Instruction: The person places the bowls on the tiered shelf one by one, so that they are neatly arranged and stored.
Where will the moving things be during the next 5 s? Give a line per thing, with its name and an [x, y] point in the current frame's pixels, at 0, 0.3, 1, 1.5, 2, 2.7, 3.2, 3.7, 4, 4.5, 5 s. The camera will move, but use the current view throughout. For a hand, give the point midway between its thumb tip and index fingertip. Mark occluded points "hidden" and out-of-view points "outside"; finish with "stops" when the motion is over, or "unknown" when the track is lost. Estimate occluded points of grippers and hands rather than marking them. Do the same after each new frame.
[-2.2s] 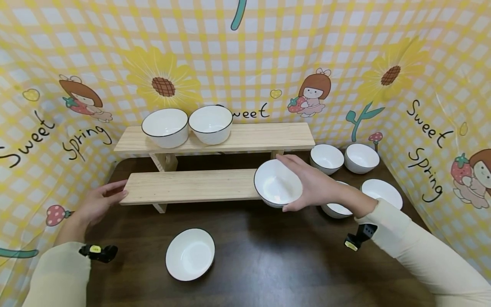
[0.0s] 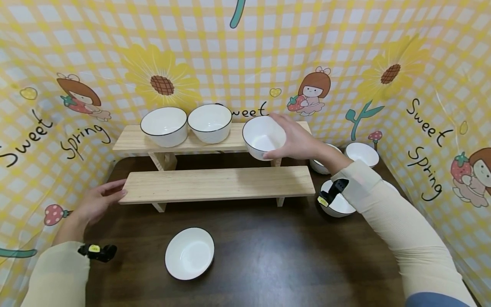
white bowl with black rim: [264, 138] [263, 133] [257, 128] [255, 127] stops
right hand: [257, 134] [255, 132] [250, 126] [248, 124] [247, 122] [245, 120] [245, 120] [249, 118] [251, 123] [270, 133] [275, 155]

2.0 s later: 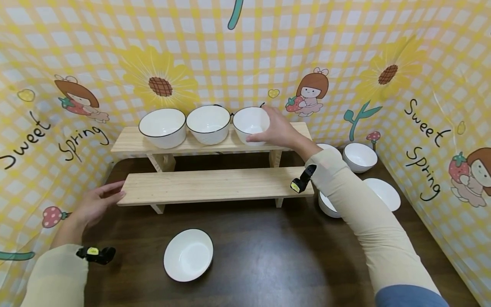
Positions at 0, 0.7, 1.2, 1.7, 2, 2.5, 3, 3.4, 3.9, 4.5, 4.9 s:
right hand: [245, 123] [243, 121] [244, 121] [248, 119] [250, 124] [268, 134] [273, 156] [264, 175] [251, 194] [237, 208] unknown

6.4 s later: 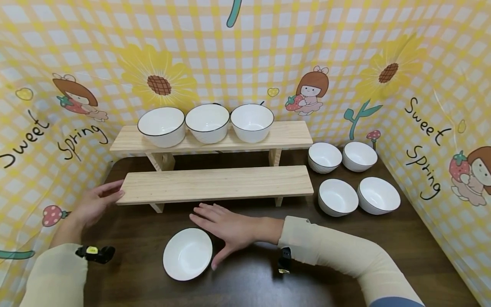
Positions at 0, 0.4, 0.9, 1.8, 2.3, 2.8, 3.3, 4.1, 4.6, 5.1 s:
white bowl with black rim: [187, 254] [187, 254] [187, 254] [187, 255] [187, 255] [186, 256] [199, 248] [226, 229] [242, 221] [260, 214]
right hand: [194, 240] [186, 247] [180, 252] [179, 254] [179, 253] [179, 254] [191, 245] [218, 228] [233, 220] [251, 213]

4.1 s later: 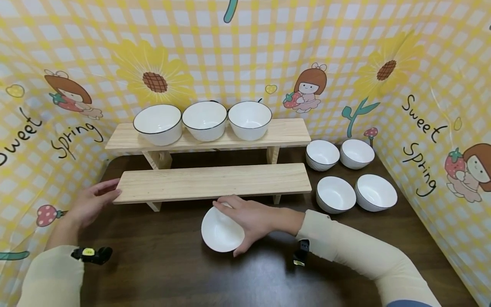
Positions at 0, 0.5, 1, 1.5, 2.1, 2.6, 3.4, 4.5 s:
white bowl with black rim: [224, 228] [240, 219] [258, 212] [274, 201] [287, 188] [294, 175] [299, 144] [294, 126]
right hand: [216, 226] [231, 219] [249, 212] [265, 200] [278, 187] [285, 174] [290, 142] [285, 121]

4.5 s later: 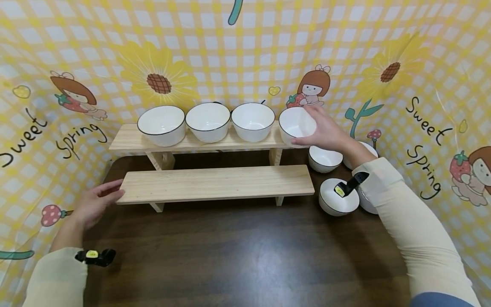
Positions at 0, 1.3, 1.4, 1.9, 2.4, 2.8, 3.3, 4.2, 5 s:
right hand: [289, 123] [284, 119] [284, 119] [285, 116] [288, 119] [297, 127] [312, 143] [349, 172] [372, 187]

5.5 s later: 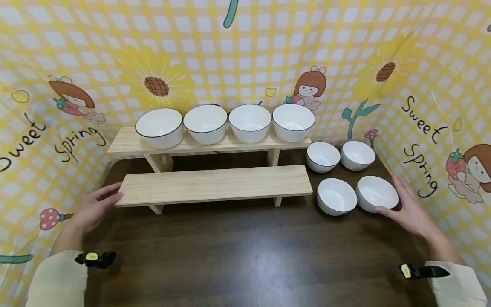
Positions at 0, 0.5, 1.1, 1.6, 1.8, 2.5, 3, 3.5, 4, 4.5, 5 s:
white bowl with black rim: [377, 194] [377, 194] [375, 194] [373, 194] [373, 194] [373, 195] [375, 196] [380, 192] [377, 190] [362, 187] [345, 189]

